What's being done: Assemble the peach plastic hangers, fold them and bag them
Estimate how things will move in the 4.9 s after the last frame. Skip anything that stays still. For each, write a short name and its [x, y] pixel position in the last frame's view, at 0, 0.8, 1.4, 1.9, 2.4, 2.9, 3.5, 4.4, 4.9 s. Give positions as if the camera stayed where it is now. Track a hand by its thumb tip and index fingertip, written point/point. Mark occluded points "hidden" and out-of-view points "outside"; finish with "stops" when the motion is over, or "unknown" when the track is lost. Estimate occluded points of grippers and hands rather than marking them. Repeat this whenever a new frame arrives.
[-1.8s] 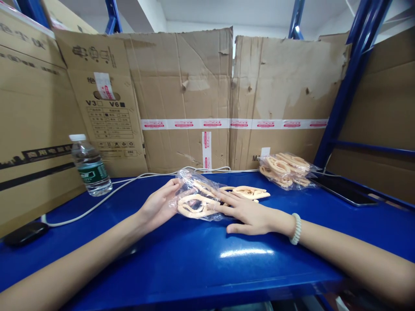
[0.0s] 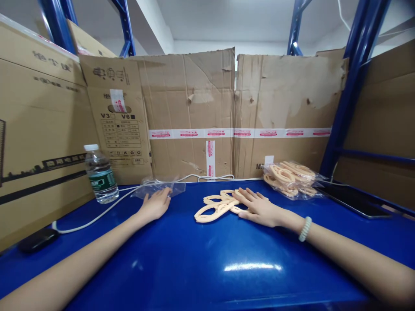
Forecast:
peach folding hanger: [212, 212] [216, 221] [217, 223] [215, 221] [219, 223] [217, 220] [215, 217] [217, 237] [214, 245]
bunch of folded peach hangers: [232, 200] [225, 194] [217, 190] [222, 186] [218, 188] stops
small peach hanger end piece: hidden hidden hidden hidden hidden hidden hidden [253, 208] [253, 224]
left hand: [173, 199]/[174, 195] [209, 234]/[222, 225] [210, 220]/[217, 213] [203, 192]/[208, 195] [216, 218]/[219, 210] [217, 211]/[220, 209] [210, 202]/[211, 198] [228, 222]/[222, 225] [223, 222]/[225, 234]
right hand: [238, 215]/[232, 194] [232, 202]/[224, 191] [226, 204]/[219, 193] [230, 227]/[226, 220] [227, 224]/[231, 221] [231, 217]/[229, 209] [234, 210]/[239, 214] [236, 216]/[236, 216] [237, 223]/[229, 225]

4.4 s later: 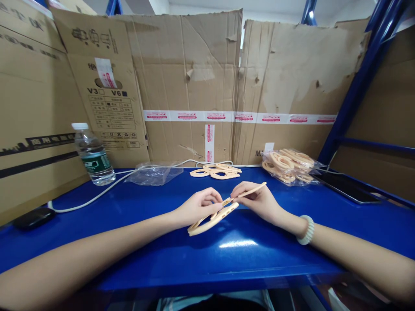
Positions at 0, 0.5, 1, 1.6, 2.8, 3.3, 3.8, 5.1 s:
peach folding hanger: [214, 217] [211, 224] [209, 225] [201, 205] [215, 209] [213, 200] [213, 201] [209, 196]
small peach hanger end piece: [252, 190] [252, 204] [250, 218] [253, 177] [254, 192] hidden hidden hidden
curved peach hanger arm: hidden hidden hidden hidden [226, 198] [245, 200] [244, 201] [244, 194]
left hand: [226, 203]/[220, 206] [221, 204]/[222, 215] [220, 205]/[217, 216] [212, 189]/[216, 194] [221, 197]/[218, 199] [219, 189]/[216, 204] [218, 187]/[212, 201] [211, 182]/[209, 193]
right hand: [234, 197]/[234, 198] [235, 204]/[227, 206] [232, 209]/[228, 210] [251, 188]/[249, 183] [227, 217]/[225, 217] [236, 211]/[234, 214] [235, 212]/[231, 218] [248, 204]/[248, 200]

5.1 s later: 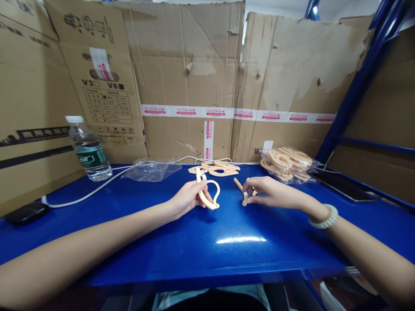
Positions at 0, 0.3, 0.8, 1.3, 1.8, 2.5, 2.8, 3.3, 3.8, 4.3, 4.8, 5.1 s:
peach folding hanger: [207, 193] [208, 191] [211, 193] [211, 186] [215, 196] [216, 197] [216, 198] [217, 200] [208, 202] [199, 204] [209, 195] [210, 193]
curved peach hanger arm: [242, 191] [239, 186] [238, 184] stops
small peach hanger end piece: hidden hidden hidden hidden [237, 192] [239, 196] [242, 200] [241, 197] [245, 180] [253, 188] hidden hidden
peach hanger hook: hidden hidden hidden hidden hidden hidden hidden hidden [207, 220] [216, 219] [223, 210] [227, 204]
left hand: [209, 179]/[207, 190] [214, 191]/[210, 190] [216, 190]/[216, 186] [212, 187]/[212, 187] [214, 196]/[219, 190] [215, 199]/[217, 194] [215, 198]/[213, 197] [218, 200]/[209, 203] [211, 192]/[212, 200] [202, 179]/[203, 187] [202, 182]/[203, 186] [203, 180]/[198, 176]
right hand: [246, 201]/[245, 197] [241, 196]/[241, 195] [238, 201]/[225, 179] [241, 186]/[234, 178] [234, 195]/[231, 200] [232, 199]/[234, 204] [231, 200]/[232, 202] [233, 199]/[233, 202] [244, 182]/[240, 183] [259, 183]/[249, 189] [230, 208]/[226, 197] [233, 199]/[229, 200]

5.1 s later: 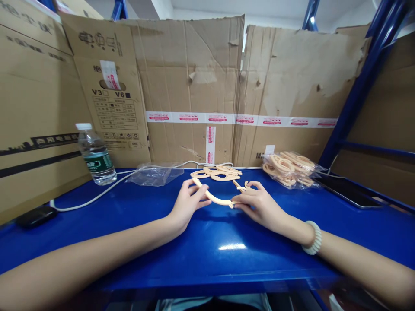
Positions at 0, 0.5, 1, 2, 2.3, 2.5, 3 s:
peach folding hanger: [213, 198] [212, 208] [213, 210] [210, 197] [210, 194] [210, 193] [207, 189]
peach hanger hook: [229, 210] [237, 199] [234, 202] [227, 196] [226, 195] [225, 193] [221, 190]
left hand: [205, 185]/[201, 181] [225, 216]/[223, 216] [219, 218]/[220, 222] [218, 213]/[217, 213] [217, 213]/[216, 210] [216, 213]/[215, 209] [215, 213]/[213, 205]
right hand: [235, 204]/[232, 205] [233, 211]/[229, 212] [230, 214]/[228, 221] [231, 211]/[223, 202] [228, 213]/[222, 198] [228, 214]/[223, 201] [249, 197]/[242, 187]

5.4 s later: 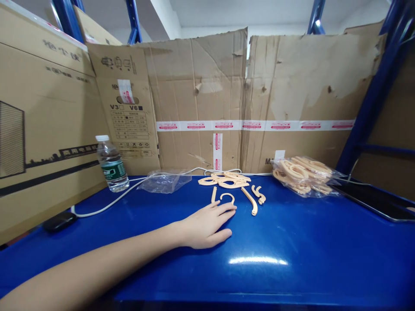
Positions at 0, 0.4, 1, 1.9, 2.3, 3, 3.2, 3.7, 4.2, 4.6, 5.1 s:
peach folding hanger: hidden [230, 183] [230, 183] [230, 183] [233, 182] [241, 195] [234, 212] [229, 199] [234, 207] [225, 230] [222, 244]
small peach hanger end piece: hidden hidden hidden hidden hidden hidden hidden hidden [267, 179] [265, 201] [269, 231]
left hand: [230, 233]/[239, 216] [222, 221]/[224, 217] [213, 209]/[220, 210] [215, 200]/[221, 196] [237, 185]/[236, 179] [236, 200]/[243, 191] [229, 208]/[231, 193] [216, 190]/[218, 190] [237, 213]/[231, 216] [238, 218]/[237, 226] [234, 219]/[228, 233]

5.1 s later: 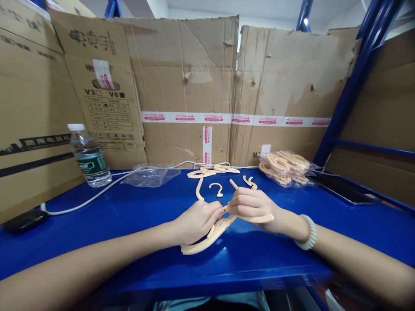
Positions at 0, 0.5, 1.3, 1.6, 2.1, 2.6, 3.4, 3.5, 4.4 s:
peach folding hanger: [211, 232] [204, 222] [207, 215] [210, 213] [215, 205] [213, 201] [208, 200] stops
small peach hanger end piece: [254, 218] [263, 160] [252, 176] [248, 182] [248, 182] hidden hidden hidden hidden
curved peach hanger arm: hidden hidden hidden hidden [223, 193] [244, 197] [248, 187] [253, 183] [241, 190]
left hand: [222, 209]/[216, 223] [225, 202]/[225, 216] [217, 197]/[223, 194] [210, 190]/[218, 188] [221, 193]/[220, 201] [218, 188]/[218, 205] [208, 187]/[208, 200] stops
right hand: [236, 210]/[229, 217] [255, 170]/[256, 172] [231, 211]/[221, 207] [220, 235]/[216, 230] [226, 215]/[221, 217] [234, 215]/[227, 216] [235, 200]/[233, 209] [240, 190]/[234, 192] [244, 201]/[237, 200]

